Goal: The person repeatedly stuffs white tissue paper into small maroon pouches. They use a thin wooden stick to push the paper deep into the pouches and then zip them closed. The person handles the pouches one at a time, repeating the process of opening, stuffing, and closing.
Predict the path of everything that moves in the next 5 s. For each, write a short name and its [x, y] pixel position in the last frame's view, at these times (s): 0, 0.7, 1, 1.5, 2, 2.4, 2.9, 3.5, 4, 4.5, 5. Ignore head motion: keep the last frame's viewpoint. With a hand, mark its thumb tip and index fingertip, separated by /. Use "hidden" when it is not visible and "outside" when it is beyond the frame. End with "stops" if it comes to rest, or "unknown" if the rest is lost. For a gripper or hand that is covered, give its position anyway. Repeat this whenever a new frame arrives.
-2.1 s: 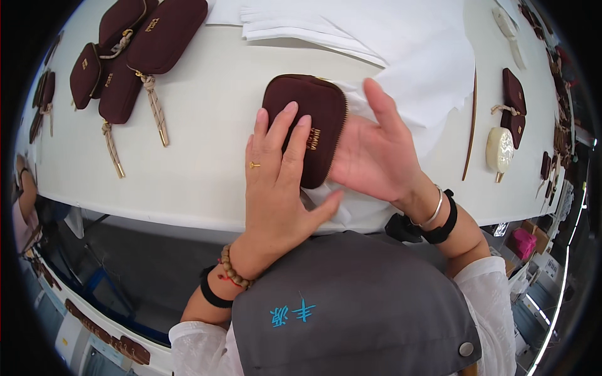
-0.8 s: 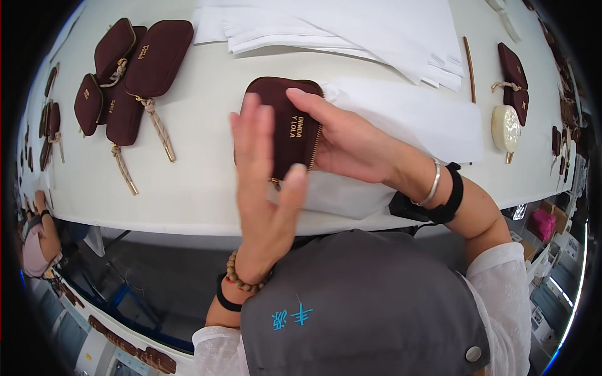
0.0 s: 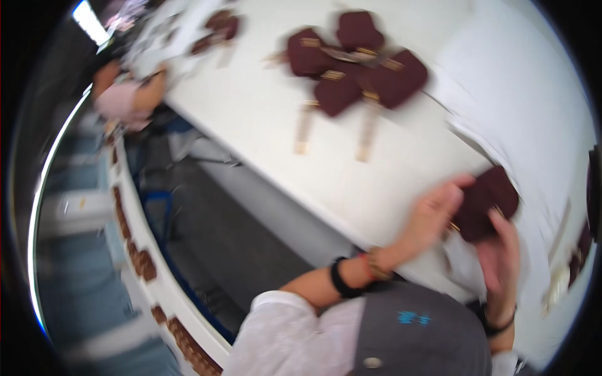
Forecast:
maroon zip pouch: [486, 202] [487, 198] [484, 200] [452, 239] [456, 259] [438, 257] [454, 250] [450, 256] [439, 287] [438, 264] [442, 266]
white tissue paper sheet: [522, 244] [547, 168] [549, 184] [528, 209] [522, 220] [512, 210] [514, 214] [500, 224] [493, 222] [503, 229] [513, 259]
left hand: [459, 191]/[464, 174] [488, 190]/[479, 166] [492, 205]/[476, 149] [465, 215]/[468, 211] [469, 248]/[465, 240] [448, 234]/[441, 227] [454, 232]/[447, 225] [451, 237]/[443, 226] [430, 281]/[439, 275] [441, 267]/[447, 225] [448, 280]/[461, 250]
right hand: [498, 213]/[481, 195] [499, 212]/[483, 192] [498, 200]/[477, 187] [480, 234]/[467, 221] [464, 261]/[450, 243] [459, 279]/[454, 260] [471, 262]/[467, 255] [463, 270]/[461, 265] [459, 299]/[447, 266] [447, 281]/[433, 274] [463, 282]/[445, 259]

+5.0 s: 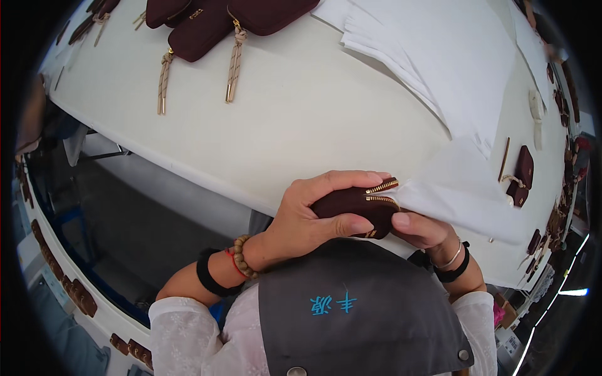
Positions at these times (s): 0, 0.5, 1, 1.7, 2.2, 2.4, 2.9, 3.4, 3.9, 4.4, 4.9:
maroon zip pouch: [356, 210] [355, 202] [358, 181] [342, 140] [331, 219] [347, 216] [314, 195] [324, 211] [334, 194] [339, 222] [363, 226]
white tissue paper sheet: [451, 188] [454, 187] [461, 177] [431, 131] [386, 138] [368, 131] [314, 109] [365, 128] [371, 131] [348, 178] [353, 168]
left hand: [367, 226]/[375, 186] [375, 212]/[372, 164] [374, 197]/[357, 127] [363, 183]/[312, 100] [348, 174]/[341, 148] [336, 162]/[332, 164] [284, 155]/[260, 140] [294, 157]/[279, 108] [270, 165]/[285, 152] [294, 190]/[302, 168] [310, 216]/[329, 200]
right hand: [389, 225]/[358, 200] [412, 230]/[363, 184] [456, 179]/[367, 160] [408, 140]/[360, 151] [357, 230]/[374, 230] [405, 191]/[416, 179] [428, 174]/[428, 174] [401, 188]/[406, 186] [403, 197]/[401, 186] [390, 208]/[387, 203] [382, 200]/[381, 198]

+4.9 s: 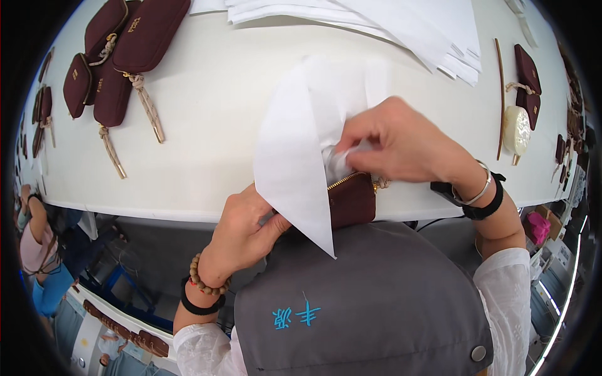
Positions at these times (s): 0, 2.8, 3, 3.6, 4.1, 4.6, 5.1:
maroon zip pouch: [346, 204] [323, 99] [327, 158] [344, 156] [352, 169] [341, 176] [340, 195]
white tissue paper sheet: [309, 146] hidden [347, 98] [354, 103] [345, 120] [313, 117] [332, 148]
left hand: [284, 214]/[297, 190] [324, 109]/[252, 43] [308, 121]/[302, 103] [310, 133]/[307, 124] [302, 151]/[285, 139] [289, 159]/[301, 142] [301, 193]/[307, 164]
right hand: [353, 172]/[356, 166] [357, 111]/[358, 121] [352, 155]/[378, 155] [390, 95]/[386, 62] [383, 120]/[399, 114] [364, 159]/[357, 138] [378, 165]/[381, 159]

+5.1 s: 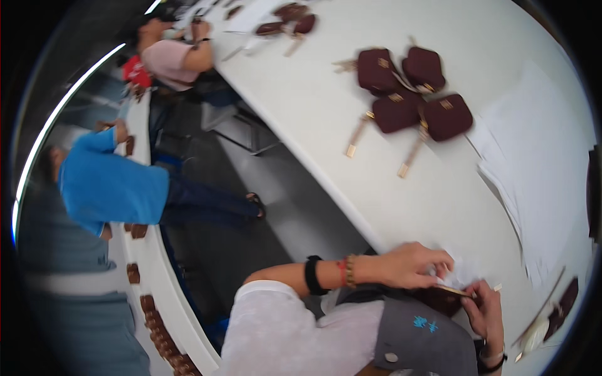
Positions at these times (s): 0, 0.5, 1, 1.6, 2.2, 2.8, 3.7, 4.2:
maroon zip pouch: [440, 299] [434, 302] [439, 303] [443, 297] [451, 306] [447, 296] [470, 269] [470, 276]
white tissue paper sheet: [458, 273] [449, 281] [443, 282] [455, 275] [451, 284] [446, 293] hidden hidden
left hand: [430, 282]/[447, 270] [420, 286]/[422, 280] [421, 299]/[419, 291] [444, 276]/[444, 270] [446, 296]/[452, 276] [423, 291]/[435, 289] [462, 292]/[458, 227] [447, 299]/[461, 242]
right hand: [465, 299]/[469, 297] [461, 316]/[463, 301] [461, 306]/[465, 302] [464, 296]/[457, 297] [476, 279]/[464, 287] [445, 314]/[452, 305] [474, 284]/[470, 273] [483, 275]/[469, 269]

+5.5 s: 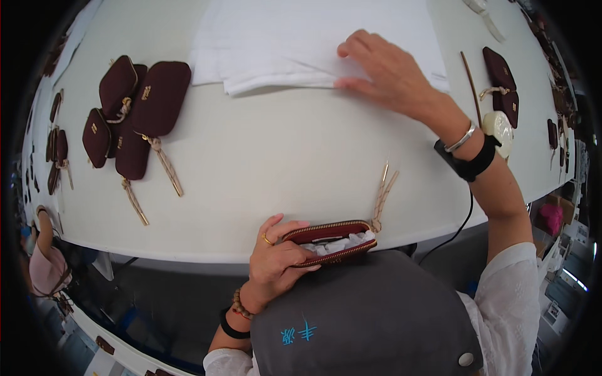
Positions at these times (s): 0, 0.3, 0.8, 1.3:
white tissue paper sheet: [334, 245] [341, 224] hidden hidden
white tissue paper sheet: [315, 38] [319, 8] outside outside
left hand: [320, 264]/[307, 258] [321, 243]/[310, 234] [312, 226]/[311, 214] [278, 196]/[275, 169]
right hand: [346, 68]/[351, 61] [341, 70]/[343, 67] [339, 69]/[335, 60] [361, 62]/[348, 62]

